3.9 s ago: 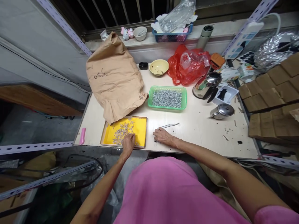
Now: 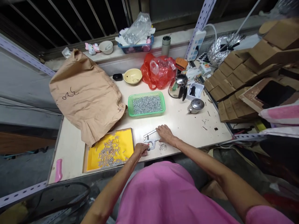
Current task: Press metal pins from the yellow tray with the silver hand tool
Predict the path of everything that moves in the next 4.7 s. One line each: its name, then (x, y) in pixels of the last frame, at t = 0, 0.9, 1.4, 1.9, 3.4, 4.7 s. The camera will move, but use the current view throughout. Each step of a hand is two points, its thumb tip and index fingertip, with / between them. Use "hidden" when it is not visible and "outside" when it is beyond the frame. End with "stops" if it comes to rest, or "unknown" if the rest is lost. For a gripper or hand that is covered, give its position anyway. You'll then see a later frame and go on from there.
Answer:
left hand: (150, 146)/(148, 149) (155, 137)/(155, 136) (154, 138)/(156, 134) (157, 150)/(161, 146) (142, 144)/(141, 145) (148, 146)/(145, 149)
right hand: (160, 141)/(156, 131) (159, 136)/(157, 136) (159, 138)/(158, 133) (157, 129)/(154, 130) (150, 134)/(148, 130) (160, 142)/(159, 142)

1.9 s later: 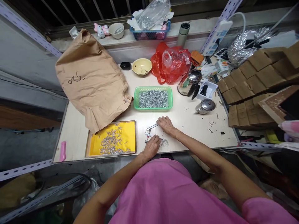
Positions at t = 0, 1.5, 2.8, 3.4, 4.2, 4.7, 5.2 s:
left hand: (159, 145)/(162, 141) (144, 137)/(143, 138) (149, 140)/(146, 143) (150, 139)/(147, 142) (150, 140)/(146, 142) (148, 140)/(146, 143) (157, 138)/(160, 129)
right hand: (160, 124)/(157, 125) (153, 129)/(151, 125) (162, 138)/(161, 137) (159, 137)/(158, 124) (159, 140)/(157, 125) (159, 138)/(157, 128) (161, 139)/(160, 127)

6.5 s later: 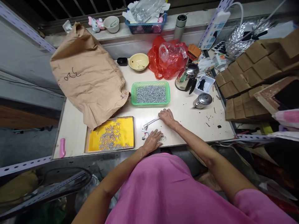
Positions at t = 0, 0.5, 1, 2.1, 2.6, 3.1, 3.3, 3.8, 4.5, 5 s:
left hand: (161, 144)/(164, 135) (125, 144)/(127, 145) (124, 142)/(126, 144) (127, 142)/(125, 143) (122, 138)/(121, 140) (142, 134)/(141, 136) (146, 134)/(144, 137) (148, 135)/(145, 138) stops
right hand: (161, 116)/(160, 118) (142, 136)/(143, 137) (136, 108)/(133, 102) (123, 140)/(123, 142) (122, 136)/(119, 134) (156, 135)/(155, 134) (158, 133)/(157, 133) (159, 132)/(157, 133) (160, 133)/(157, 133) (158, 135)/(156, 125)

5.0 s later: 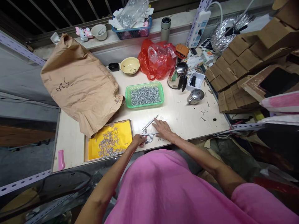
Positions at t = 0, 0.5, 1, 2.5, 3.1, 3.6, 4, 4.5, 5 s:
left hand: (148, 139)/(145, 141) (148, 139)/(146, 142) (155, 135)/(154, 127) (159, 139)/(161, 136) (125, 147)/(127, 147) (123, 145)/(125, 146) (139, 137)/(138, 139) (146, 137)/(144, 140) (147, 138)/(145, 140)
right hand: (157, 135)/(153, 125) (157, 134)/(153, 123) (158, 134)/(155, 126) (159, 119)/(157, 120) (145, 140)/(146, 140) (132, 116)/(130, 113) (154, 135)/(152, 134) (159, 134)/(158, 135) (158, 135)/(156, 130)

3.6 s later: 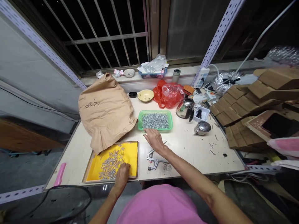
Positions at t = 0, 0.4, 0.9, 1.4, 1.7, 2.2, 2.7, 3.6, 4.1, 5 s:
silver hand press pliers: (156, 159) (156, 157) (158, 155) (158, 154) (158, 156) (158, 155) (161, 153) (159, 155) (158, 156) (153, 159)
left hand: (128, 167)/(130, 169) (146, 160)/(145, 163) (154, 162)/(151, 166) (154, 164)/(152, 166) (155, 163)/(152, 165) (156, 161)/(154, 159) (162, 155)/(162, 155) (162, 166)/(167, 163) (147, 170)/(150, 167) (123, 151)/(126, 150)
right hand: (145, 137)/(144, 134) (162, 161)/(160, 159) (167, 162)/(166, 162) (166, 162)/(164, 156) (165, 162)/(161, 144) (164, 159)/(164, 151) (166, 155)/(164, 155) (168, 148)/(166, 149) (152, 163)/(152, 164) (158, 150)/(156, 147)

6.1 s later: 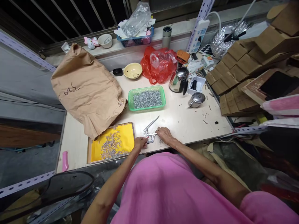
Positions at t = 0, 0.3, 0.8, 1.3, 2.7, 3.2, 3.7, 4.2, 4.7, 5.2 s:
left hand: (150, 138)/(147, 141) (150, 139)/(147, 141) (149, 140)/(147, 142) (150, 140)/(149, 142) (156, 135)/(155, 126) (159, 132)/(158, 130) (156, 133)/(158, 127) (158, 143)/(162, 139) (117, 148)/(119, 146) (119, 144)/(120, 144)
right hand: (161, 133)/(157, 134) (160, 133)/(158, 134) (160, 134)/(157, 134) (160, 134)/(157, 134) (158, 134)/(155, 125) (160, 130)/(160, 128) (160, 133)/(160, 127) (160, 121)/(159, 122) (160, 139)/(158, 138) (160, 142)/(157, 139)

